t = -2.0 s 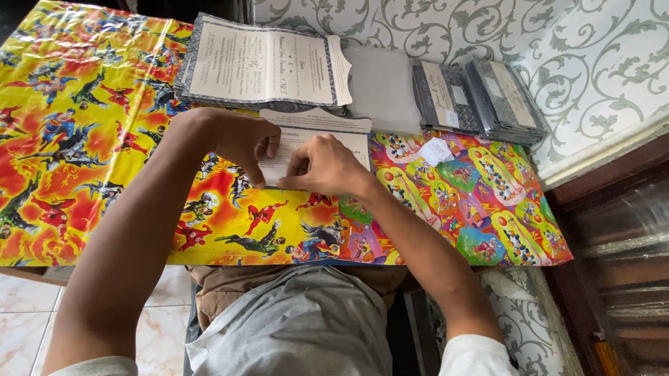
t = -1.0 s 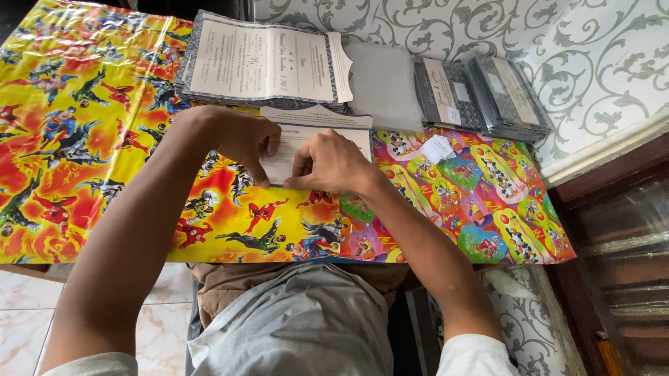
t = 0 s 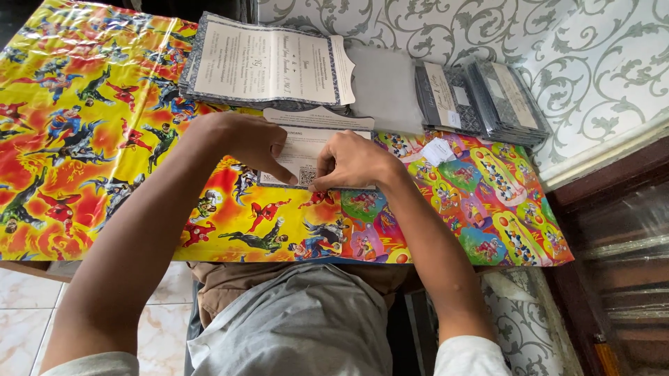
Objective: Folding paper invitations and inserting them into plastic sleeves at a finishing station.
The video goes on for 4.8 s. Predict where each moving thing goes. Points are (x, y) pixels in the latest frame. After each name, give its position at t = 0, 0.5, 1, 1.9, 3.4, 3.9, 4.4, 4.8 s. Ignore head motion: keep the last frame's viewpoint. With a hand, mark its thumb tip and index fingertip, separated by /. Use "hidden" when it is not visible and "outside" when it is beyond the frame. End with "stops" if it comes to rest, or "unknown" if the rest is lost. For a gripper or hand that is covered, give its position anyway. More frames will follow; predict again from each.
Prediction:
left hand: (292, 189)/(274, 160) (284, 188)/(271, 160) (330, 172)/(321, 158) (326, 183)/(314, 170) (325, 181)/(313, 170) (324, 177)/(312, 169) stops
right hand: (312, 187)/(319, 187) (347, 193)/(354, 190) (366, 195)/(366, 189) (380, 194)/(382, 189) (374, 197)/(375, 188) (369, 195)/(371, 188) (354, 193)/(355, 188) (336, 191)/(338, 186)

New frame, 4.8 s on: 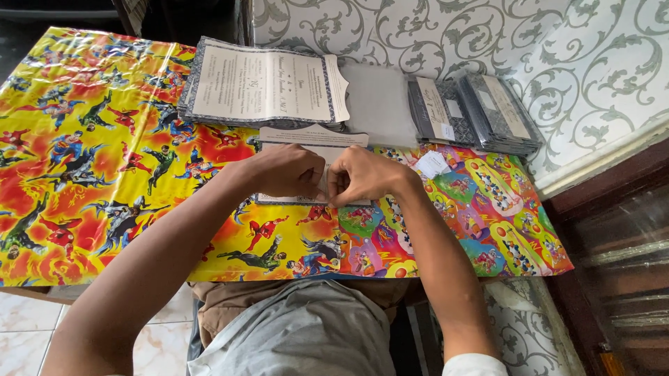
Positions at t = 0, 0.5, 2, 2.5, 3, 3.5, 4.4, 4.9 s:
left hand: (319, 192)/(313, 186) (299, 202)/(308, 186) (263, 207)/(278, 180) (246, 204)/(260, 175) (249, 205)/(258, 175) (250, 203)/(259, 175) (247, 207)/(257, 184) (247, 209)/(257, 183)
right hand: (333, 206)/(334, 201) (326, 208)/(326, 201) (290, 203)/(294, 199) (282, 203)/(294, 200) (258, 196)/(280, 194) (258, 199)/(280, 195) (260, 199)/(280, 194) (291, 203)/(305, 193)

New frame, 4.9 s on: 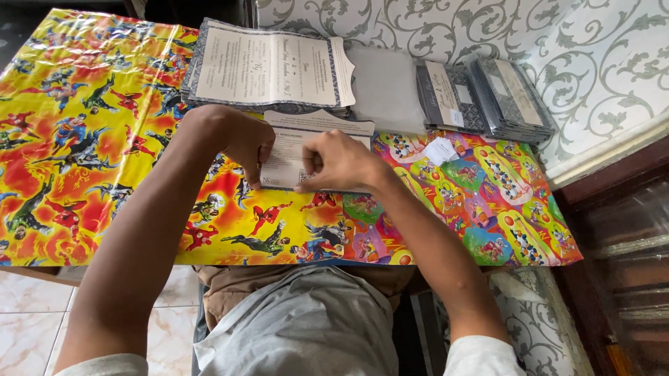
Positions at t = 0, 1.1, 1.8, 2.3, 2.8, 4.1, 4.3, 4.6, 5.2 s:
left hand: (252, 194)/(262, 168) (255, 193)/(262, 167) (252, 188)/(261, 166) (254, 191)/(261, 166) (273, 158)/(259, 156) (261, 132)/(266, 130) stops
right hand: (296, 188)/(310, 178) (377, 174)/(377, 163) (353, 143)/(351, 123) (339, 133)/(352, 147) (340, 146)/(325, 139) (291, 154)/(292, 138) (291, 153)/(279, 132) (295, 153)/(273, 130) (297, 153)/(278, 131)

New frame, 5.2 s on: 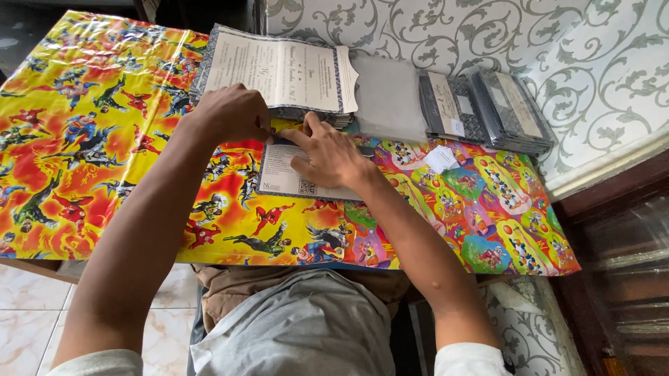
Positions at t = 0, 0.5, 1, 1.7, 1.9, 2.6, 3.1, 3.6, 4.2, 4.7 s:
right hand: (300, 157)/(282, 135) (299, 158)/(282, 136) (310, 150)/(301, 142) (391, 150)/(361, 152) (384, 159)/(370, 159) (303, 143)/(309, 135) (301, 149)/(285, 138) (304, 151)/(283, 137) (302, 147)/(288, 140) (320, 153)/(313, 147)

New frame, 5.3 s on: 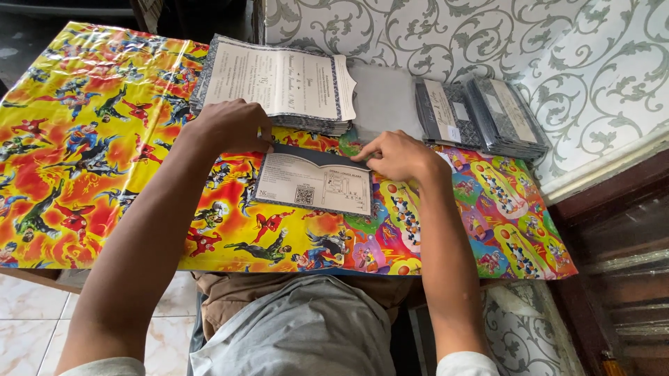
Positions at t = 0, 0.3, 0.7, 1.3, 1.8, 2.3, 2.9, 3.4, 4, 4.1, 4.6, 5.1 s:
folded paper invitation with QR code: (316, 179) (316, 179) (315, 180) (316, 179) (316, 179) (312, 183) (311, 186) (308, 184) (318, 176) (321, 173) (342, 154) (352, 164)
left hand: (269, 151)/(268, 141) (269, 150)/(268, 142) (272, 148)/(264, 148) (275, 150)/(277, 146) (272, 149)/(275, 141) (274, 152)/(277, 143) (271, 152)/(279, 146) (268, 154)/(268, 143) (282, 148)/(283, 142) (287, 141)/(287, 136) (296, 122)/(296, 114) (306, 136)/(303, 127)
right hand: (372, 167)/(356, 168) (384, 164)/(370, 170) (319, 148)/(305, 137) (306, 155)/(291, 153) (306, 155)/(288, 150) (307, 155)/(295, 153) (363, 162)/(347, 172) (355, 170)/(357, 169) (356, 151)/(355, 140) (351, 143)/(351, 140) (334, 119)/(334, 121) (312, 124)/(314, 127)

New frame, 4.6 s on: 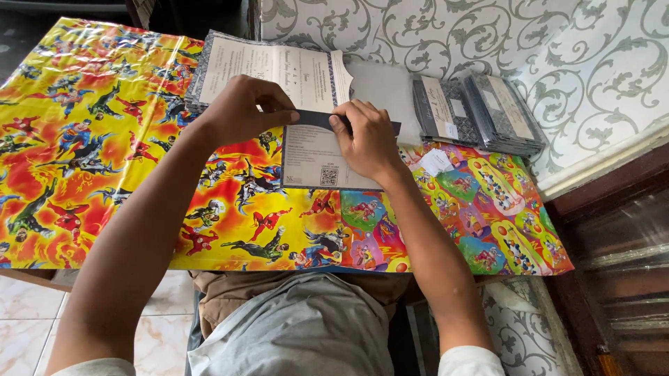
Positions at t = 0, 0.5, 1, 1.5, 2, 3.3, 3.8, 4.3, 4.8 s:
folded paper invitation with QR code: (340, 151) (349, 161) (336, 150) (346, 159) (339, 152) (337, 162) (316, 155) (294, 137) (292, 138)
left hand: (292, 119)/(293, 111) (303, 133)/(300, 124) (286, 118)/(284, 111) (299, 130)/(298, 124) (286, 120)/(288, 115) (290, 123)/(288, 124) (267, 108)/(270, 113) (242, 92)/(245, 95) (239, 93)/(240, 95)
right hand: (331, 116)/(331, 118) (309, 121)/(311, 124) (335, 110)/(338, 115) (308, 123)/(310, 123) (336, 112)/(342, 115) (312, 120)/(316, 125) (323, 117)/(331, 125) (344, 112)/(352, 118) (345, 114)/(351, 117)

